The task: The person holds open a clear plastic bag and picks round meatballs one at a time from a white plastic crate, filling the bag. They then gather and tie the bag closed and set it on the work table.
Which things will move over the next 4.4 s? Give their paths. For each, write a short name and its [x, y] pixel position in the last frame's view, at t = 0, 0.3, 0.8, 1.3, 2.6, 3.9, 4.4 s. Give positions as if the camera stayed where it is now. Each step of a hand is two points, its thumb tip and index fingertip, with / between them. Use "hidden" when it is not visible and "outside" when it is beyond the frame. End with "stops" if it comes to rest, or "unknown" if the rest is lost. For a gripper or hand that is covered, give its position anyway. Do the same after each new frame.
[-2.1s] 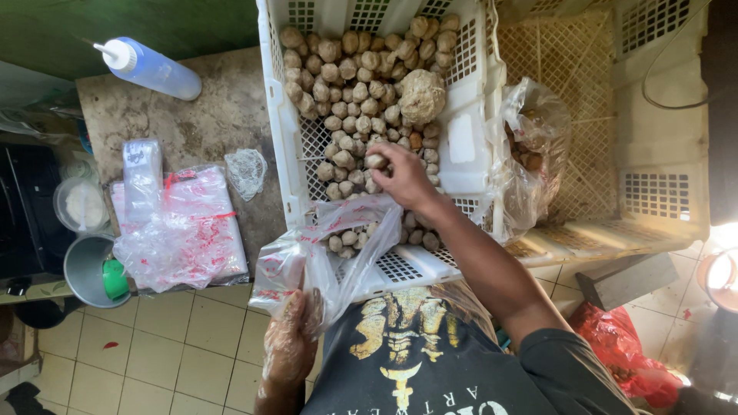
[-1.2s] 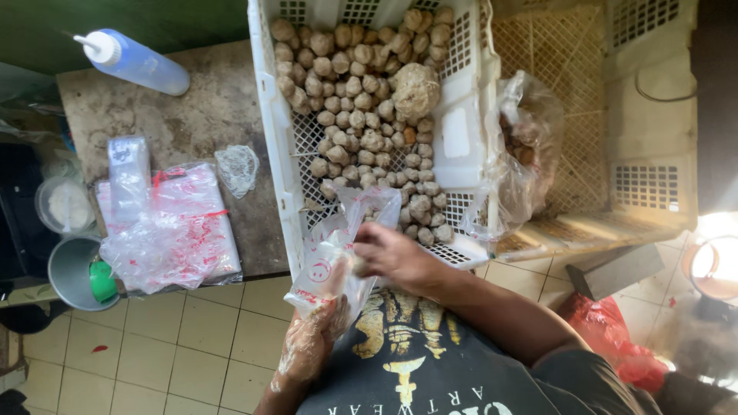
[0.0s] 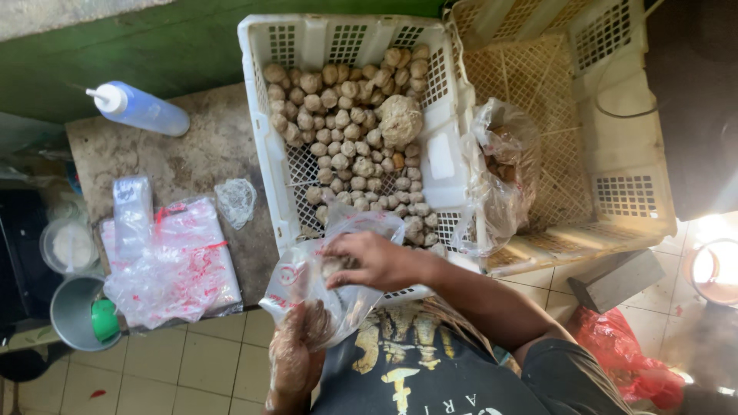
clear plastic bag with red print: [329, 277] [317, 279] [316, 276] [317, 280] [323, 272] [372, 262] [362, 273]
left hand: [295, 313]/[306, 299] [269, 328]/[281, 318] [273, 318]/[289, 314] [274, 324]/[285, 306] [289, 320]/[288, 312] [335, 313]/[320, 288] [331, 311]/[345, 302]
right hand: [337, 278]/[326, 269] [357, 188]/[357, 175] [355, 192]/[363, 171] [360, 176]/[356, 169] [341, 179]/[335, 156] [437, 270]/[436, 263] [375, 227]/[371, 235]

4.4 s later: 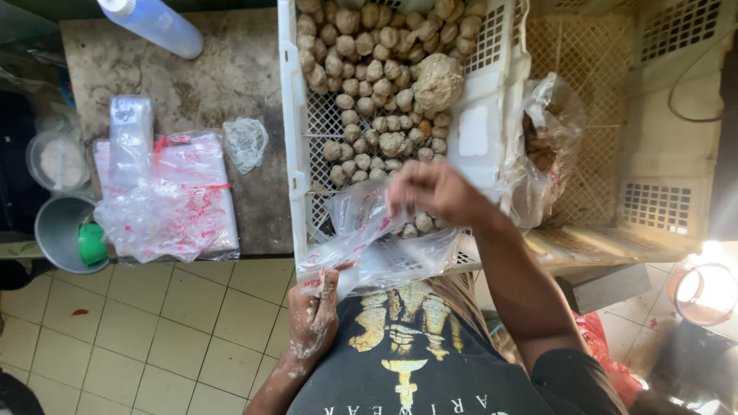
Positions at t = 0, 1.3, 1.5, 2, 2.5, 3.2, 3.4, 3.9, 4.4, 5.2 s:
clear plastic bag with red print: [371, 240] [373, 224] [368, 226] [379, 222] [380, 216] [379, 225] [382, 225] [381, 223] [377, 224] [381, 219]
handful of meatballs: hidden hidden hidden [375, 124] [399, 231] hidden hidden hidden hidden hidden
handful of meatballs: hidden hidden hidden [336, 147] [336, 147] [335, 148] [346, 148] [386, 210] hidden hidden
left hand: [334, 274]/[349, 267] [332, 253]/[333, 261] [334, 249]/[332, 261] [334, 245]/[330, 255] [339, 240]/[335, 256] [345, 240]/[340, 244] [344, 241]/[341, 240] [335, 238]/[334, 253] [341, 241]/[337, 252] [342, 240]/[339, 251]
right hand: [395, 194]/[389, 202] [395, 257]/[374, 228] [381, 191]/[379, 193] [374, 141]/[370, 121] [391, 244]/[385, 220] [332, 159]/[328, 137] [343, 158]/[346, 134] [381, 230]/[371, 211] [368, 151]/[367, 124] [378, 136]/[375, 125]

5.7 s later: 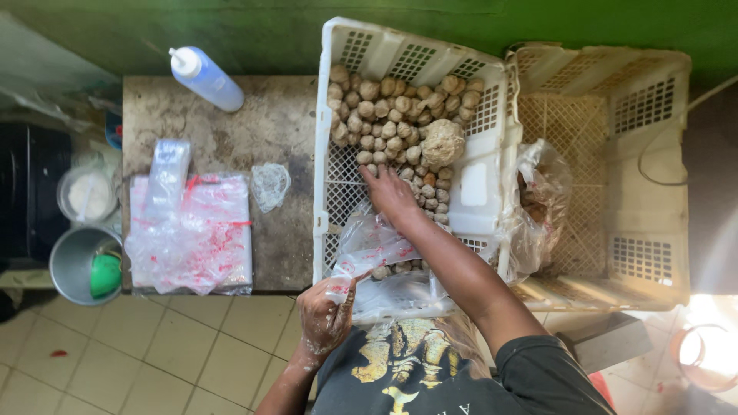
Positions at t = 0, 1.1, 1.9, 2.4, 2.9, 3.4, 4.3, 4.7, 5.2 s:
handful of meatballs: hidden hidden hidden hidden [390, 133] [411, 251] hidden hidden hidden
handful of meatballs: hidden hidden hidden hidden hidden hidden [382, 137] [393, 162] [399, 280]
left hand: [353, 284]/[349, 291] [337, 281]/[339, 291] [338, 280]/[339, 290] [338, 284]/[339, 295] [336, 280]/[342, 278] [336, 284]/[339, 293] [335, 280]/[337, 286] [336, 281]/[343, 276] [338, 284]/[338, 296]
right hand: [378, 187]/[362, 164] [391, 280]/[380, 268] [377, 184]/[376, 169] [384, 299]/[374, 277] [379, 159]/[382, 125] [405, 268]/[390, 255] [373, 166]/[376, 134] [385, 175]/[383, 161] [386, 288]/[385, 272]

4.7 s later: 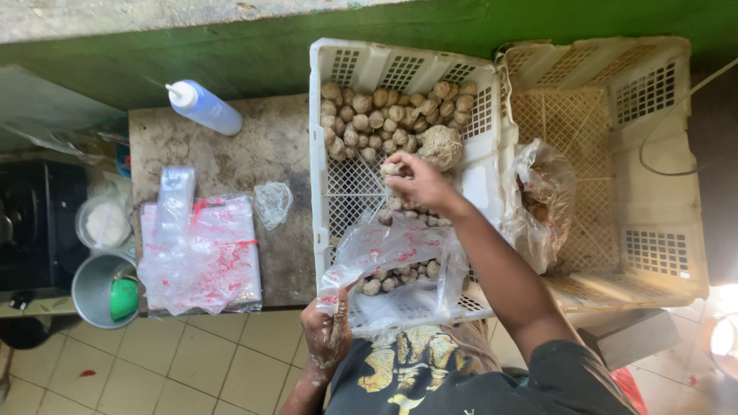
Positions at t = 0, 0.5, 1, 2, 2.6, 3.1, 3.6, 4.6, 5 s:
handful of meatballs: [392, 169] [404, 288] hidden hidden hidden hidden hidden hidden hidden
handful of meatballs: hidden hidden hidden hidden hidden [398, 161] [400, 230] hidden hidden
handful of meatballs: hidden hidden hidden hidden hidden hidden hidden [389, 152] [402, 169]
left hand: [342, 293]/[349, 287] [345, 296]/[346, 308] [338, 295]/[344, 293] [337, 297]/[341, 309] [337, 291]/[344, 287] [337, 292]/[343, 288] [337, 290]/[344, 298] [331, 294]/[335, 304] [331, 295]/[340, 294]
right hand: [385, 183]/[382, 170] [392, 297]/[391, 281] [381, 168]/[392, 131] [382, 294]/[371, 286] [372, 180]/[381, 158] [375, 177]/[387, 157] [389, 245]/[390, 235] [385, 172]/[375, 147] [394, 185]/[390, 172]

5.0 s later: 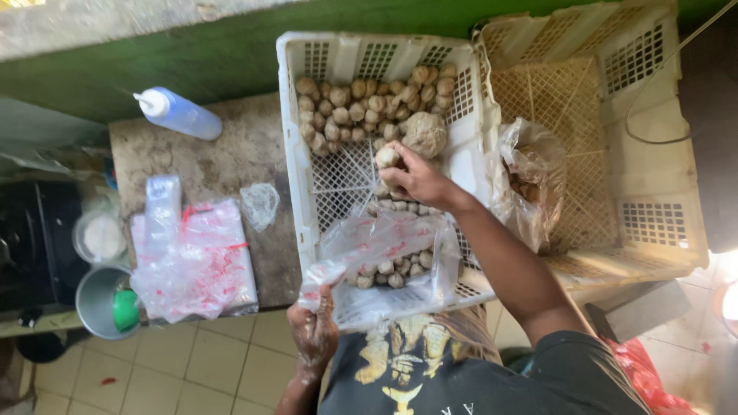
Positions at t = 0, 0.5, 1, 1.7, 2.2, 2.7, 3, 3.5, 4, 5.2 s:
clear plastic bag with red print: [383, 265] [373, 264] [378, 256] [379, 259] [366, 255] [375, 260] [375, 257] [373, 256] [367, 258] [375, 257]
handful of meatballs: [387, 158] [420, 272] hidden hidden hidden hidden hidden hidden hidden hidden
handful of meatballs: hidden hidden [432, 176] [437, 185] [410, 263] hidden hidden hidden hidden hidden
handful of meatballs: hidden hidden hidden hidden hidden hidden hidden [423, 188] [398, 259] hidden
left hand: [325, 290]/[334, 289] [325, 289]/[332, 306] [311, 259]/[311, 256] [312, 283]/[323, 274] [285, 263]/[302, 270] [302, 290]/[299, 265] [333, 285]/[298, 257] [329, 282]/[290, 254] [323, 284]/[293, 257] [322, 282]/[299, 255]
right hand: [380, 175]/[376, 162] [410, 282]/[398, 265] [426, 188]/[425, 171] [426, 201]/[419, 187] [401, 232]/[383, 241] [434, 185]/[433, 193] [414, 202]/[425, 175] [416, 196]/[419, 183] [377, 276]/[369, 245] [423, 180]/[424, 174]

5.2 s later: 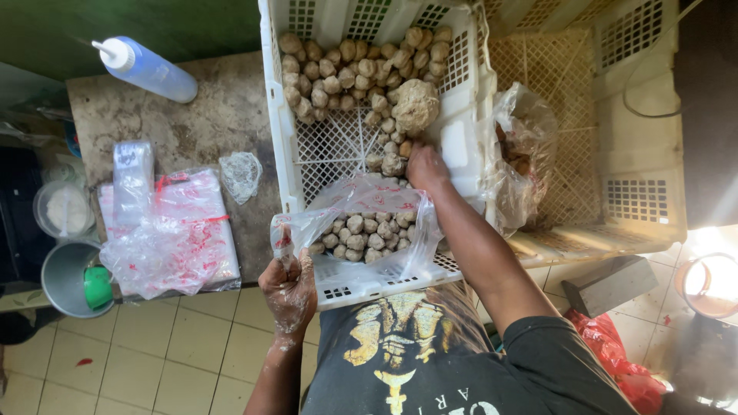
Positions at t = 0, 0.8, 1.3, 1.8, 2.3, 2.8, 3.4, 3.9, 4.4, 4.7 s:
handful of meatballs: hidden hidden [379, 168] [385, 190] [359, 236] hidden hidden hidden hidden hidden
handful of meatballs: hidden hidden hidden hidden hidden hidden [390, 136] [389, 154] hidden hidden
left hand: [308, 256]/[283, 228] [309, 257]/[283, 228] [305, 259]/[282, 233] [307, 263]/[279, 235] [312, 262]/[291, 235] [315, 256]/[295, 228] [303, 253]/[283, 224] [316, 247]/[311, 239] [322, 248]/[321, 243] [324, 247]/[324, 249]
right hand: [412, 154]/[413, 148] [342, 258]/[334, 228] [372, 169]/[381, 141] [368, 210]/[368, 204] [355, 266]/[341, 239] [388, 148]/[395, 134] [389, 152]/[384, 125] [389, 169]/[379, 148] [354, 267]/[338, 240] [383, 133]/[387, 128]

